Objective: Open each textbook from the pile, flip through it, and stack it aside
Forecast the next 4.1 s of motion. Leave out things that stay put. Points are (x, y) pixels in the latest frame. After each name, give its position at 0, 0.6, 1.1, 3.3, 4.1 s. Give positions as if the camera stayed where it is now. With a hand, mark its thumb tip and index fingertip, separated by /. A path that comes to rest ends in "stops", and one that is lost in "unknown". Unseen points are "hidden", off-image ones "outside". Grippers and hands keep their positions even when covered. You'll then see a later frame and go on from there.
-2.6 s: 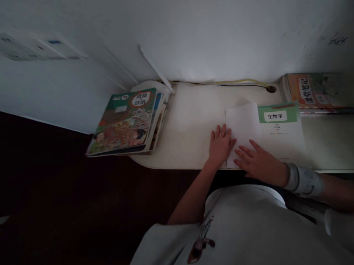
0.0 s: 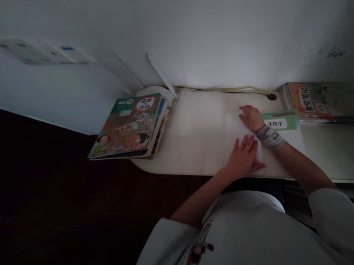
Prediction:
green biology textbook with monkey cover: (265, 144) (266, 144) (262, 145) (277, 135) (266, 155)
left hand: (264, 165)/(257, 143) (260, 176)/(268, 158) (244, 168)/(253, 155) unknown
right hand: (241, 116)/(239, 108) (244, 117)/(243, 108) (239, 122)/(237, 112) (316, 112)/(306, 95) (294, 149)/(296, 135)

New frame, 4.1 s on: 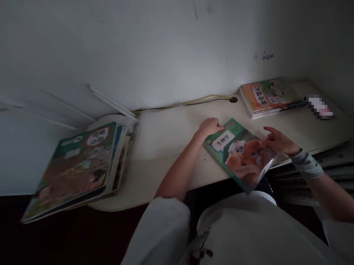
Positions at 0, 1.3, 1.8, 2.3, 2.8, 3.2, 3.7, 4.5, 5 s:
green biology textbook with monkey cover: (241, 154) (238, 150) (236, 152) (231, 150) (231, 151) (230, 151) (231, 150) (227, 148) (227, 148)
left hand: (222, 129)/(219, 130) (211, 128)/(208, 133) (206, 130)/(206, 131) (207, 134)/(206, 123) (245, 164)/(238, 143) (225, 148)/(218, 133) (196, 138)/(193, 128) (192, 133)/(193, 128) (188, 134)/(187, 141)
right hand: (261, 141)/(261, 128) (260, 125)/(265, 131) (257, 125)/(255, 126) (248, 120)/(244, 119) (247, 121)/(244, 123) (229, 145)/(227, 132) (248, 126)/(249, 117) (252, 119)/(250, 114) (254, 118)/(258, 122)

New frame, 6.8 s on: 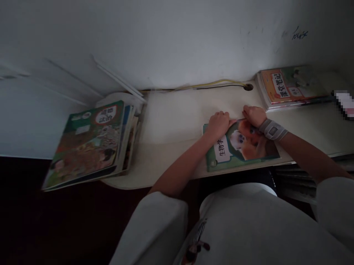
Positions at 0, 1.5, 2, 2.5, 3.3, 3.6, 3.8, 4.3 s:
green biology textbook with monkey cover: (241, 144) (253, 125) (252, 132) (240, 154) (238, 138) stops
left hand: (236, 120)/(229, 120) (228, 101)/(233, 110) (246, 119)/(250, 129) (251, 122)/(247, 132) (235, 118)/(236, 112) (233, 128)/(226, 117) (226, 126)/(218, 116) (210, 143)/(205, 135)
right hand: (244, 112)/(245, 112) (271, 130)/(265, 125) (274, 139)/(271, 134) (263, 116)/(261, 116) (233, 131)/(235, 116) (242, 129)/(244, 114) (253, 126)/(255, 113) (268, 134)/(268, 126)

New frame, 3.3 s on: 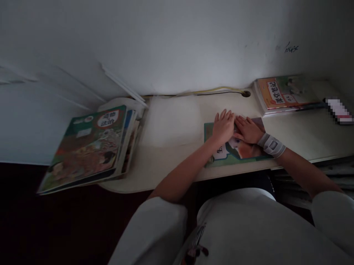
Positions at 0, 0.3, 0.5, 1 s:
left hand: (234, 122)/(234, 117) (232, 132)/(225, 121) (225, 130)/(217, 120) (209, 146)/(204, 139)
right hand: (232, 134)/(233, 120) (240, 133)/(242, 119) (250, 130)/(253, 117) (265, 138)/(265, 130)

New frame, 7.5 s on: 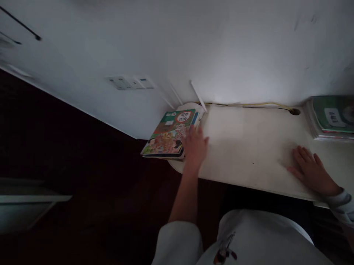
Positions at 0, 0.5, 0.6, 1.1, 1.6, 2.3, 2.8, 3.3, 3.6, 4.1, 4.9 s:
green illustrated ethics textbook: (169, 132) (173, 136) (174, 137) (208, 125) (257, 142) (267, 149) (272, 150) (254, 150) (258, 148) (252, 152) (252, 153)
clear plastic book cover: (260, 158) (260, 158) (260, 158) (260, 158) (260, 158) (260, 158) (260, 158) (260, 158) (260, 158) (260, 158) (268, 154)
right hand: (290, 167)/(293, 151) (287, 166)/(290, 153) (287, 166)/(290, 154) (277, 173)/(275, 158) (278, 174)/(276, 159) (291, 166)/(286, 155) (301, 159)/(298, 148) (276, 148)/(267, 153) (279, 158)/(281, 146) (287, 167)/(295, 154) (301, 168)/(295, 157)

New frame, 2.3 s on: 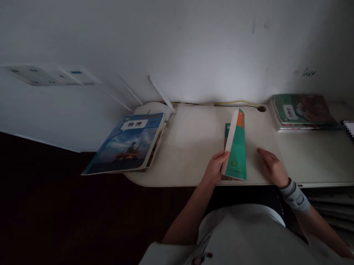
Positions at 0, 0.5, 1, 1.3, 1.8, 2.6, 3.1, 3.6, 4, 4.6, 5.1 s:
green illustrated ethics textbook: (235, 147) (240, 147) (220, 149) (227, 147) (223, 151) (224, 153) (228, 153) (228, 153) (231, 155) (231, 161) (232, 161)
clear plastic book cover: (237, 150) (237, 150) (237, 150) (237, 150) (237, 150) (240, 152) (243, 151) (243, 151) (243, 153) (244, 158) (244, 158)
left hand: (231, 153)/(231, 154) (214, 153)/(215, 154) unknown
right hand: (260, 159)/(256, 150) (267, 152)/(265, 142) (243, 145)/(237, 150) (250, 153)/(251, 142) (258, 160)/(263, 148) (269, 159)/(264, 151) (271, 159)/(265, 151) (272, 158)/(267, 150) (271, 158)/(271, 148) (262, 158)/(258, 149) (265, 130)/(262, 122)

